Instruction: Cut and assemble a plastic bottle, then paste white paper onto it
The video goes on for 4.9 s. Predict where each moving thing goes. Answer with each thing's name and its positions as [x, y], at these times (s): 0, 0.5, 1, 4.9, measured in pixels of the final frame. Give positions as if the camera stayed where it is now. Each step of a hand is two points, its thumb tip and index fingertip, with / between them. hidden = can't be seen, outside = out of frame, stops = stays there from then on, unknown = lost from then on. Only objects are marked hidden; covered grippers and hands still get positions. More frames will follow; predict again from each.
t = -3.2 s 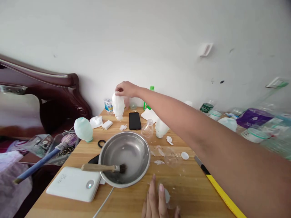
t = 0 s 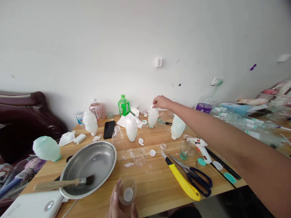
clear cut plastic bottle: [128, 191] [128, 191] [128, 192] outside
white paper-covered bottle: [153, 116] [155, 118] [155, 118] [160, 119]
right hand: [152, 106]/[154, 105] [158, 109]/[153, 108] [156, 107]/[157, 106] unknown

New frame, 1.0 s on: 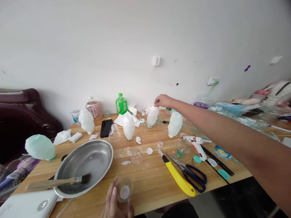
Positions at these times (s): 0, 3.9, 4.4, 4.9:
clear cut plastic bottle: [124, 190] outside outside outside
left hand: [124, 195]/[113, 185] outside unknown

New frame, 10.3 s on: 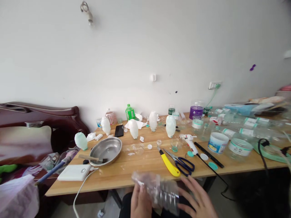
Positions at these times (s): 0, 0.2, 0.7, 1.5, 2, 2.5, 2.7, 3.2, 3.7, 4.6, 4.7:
clear cut plastic bottle: [157, 191] [154, 186] [160, 186] [160, 188] [159, 195] [152, 205] [160, 205] [156, 206] [159, 213] outside outside
left hand: [141, 176]/[146, 170] [142, 186]/[147, 175] [156, 191]/[152, 173] [161, 202]/[149, 170] [130, 204]/[120, 171] outside/[147, 191] outside/[154, 192] outside/[155, 193] outside/[161, 197] outside/[163, 210] outside
right hand: [191, 206]/[188, 176] [171, 197]/[167, 177] [170, 207]/[170, 175] [171, 196]/[172, 171] [170, 202]/[161, 186] [176, 213]/[175, 182] [160, 195]/[158, 183] [158, 201]/[154, 187] [162, 206]/[157, 199] [160, 217]/[154, 210] outside

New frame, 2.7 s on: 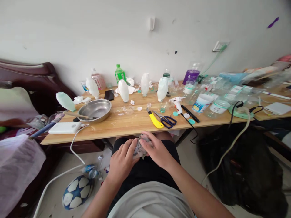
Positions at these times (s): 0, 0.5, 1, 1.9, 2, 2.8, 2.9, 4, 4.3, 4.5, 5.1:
clear cut plastic bottle: [141, 147] [137, 147] [140, 151] [139, 157] [138, 163] [128, 144] [131, 146] [138, 147] [145, 142] [144, 142] [139, 166]
left hand: [139, 155]/[137, 140] [140, 157]/[138, 140] [145, 163]/[143, 142] [143, 167]/[143, 150] [144, 172]/[146, 157] [135, 146]/[132, 138] [138, 151]/[134, 141] [139, 156]/[134, 132] [138, 150]/[139, 132] [138, 146]/[143, 137] [146, 179]/[139, 151]
right hand: [142, 140]/[141, 133] [140, 144]/[137, 135] [142, 146]/[138, 142] [140, 153]/[136, 150] [139, 164]/[132, 155] [148, 150]/[146, 142] [145, 154]/[144, 142] [142, 150]/[140, 141] [142, 148]/[149, 134] [150, 144]/[150, 140] [144, 170]/[140, 156]

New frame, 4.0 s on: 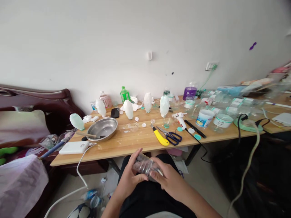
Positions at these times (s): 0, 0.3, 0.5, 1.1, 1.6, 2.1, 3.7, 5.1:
clear cut plastic bottle: [146, 167] [152, 160] [152, 161] [149, 189] [139, 180] [140, 178] [127, 172] [147, 168]
left hand: [148, 176]/[141, 149] [147, 170]/[147, 149] [146, 165]/[151, 154] [157, 205]/[147, 170] [144, 184]/[144, 174] [142, 177]/[142, 170] [129, 178]/[125, 162] [147, 172]/[148, 165]
right hand: [150, 169]/[148, 160] [151, 168]/[156, 152] [158, 162]/[157, 159] [154, 193]/[148, 177] [158, 177]/[156, 168] [147, 162]/[148, 158] [155, 165]/[155, 163] [159, 188]/[151, 174]

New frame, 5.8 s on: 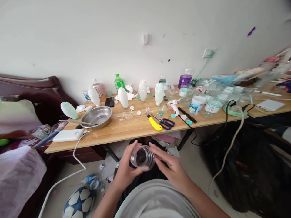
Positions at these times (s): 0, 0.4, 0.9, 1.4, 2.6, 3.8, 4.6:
clear cut plastic bottle: [142, 157] [138, 150] [147, 163] [143, 160] [141, 165] [146, 163] [136, 165]
left hand: [146, 167]/[137, 142] [141, 159]/[134, 141] [142, 166]/[146, 149] [134, 160]/[140, 150] [139, 170]/[140, 150] [144, 169]/[147, 152] [133, 158]/[136, 158]
right hand: [157, 162]/[152, 148] [167, 163]/[154, 154] [146, 176]/[135, 170] [144, 168]/[134, 163] [142, 190]/[132, 172] [154, 172]/[142, 161] [141, 184]/[135, 176]

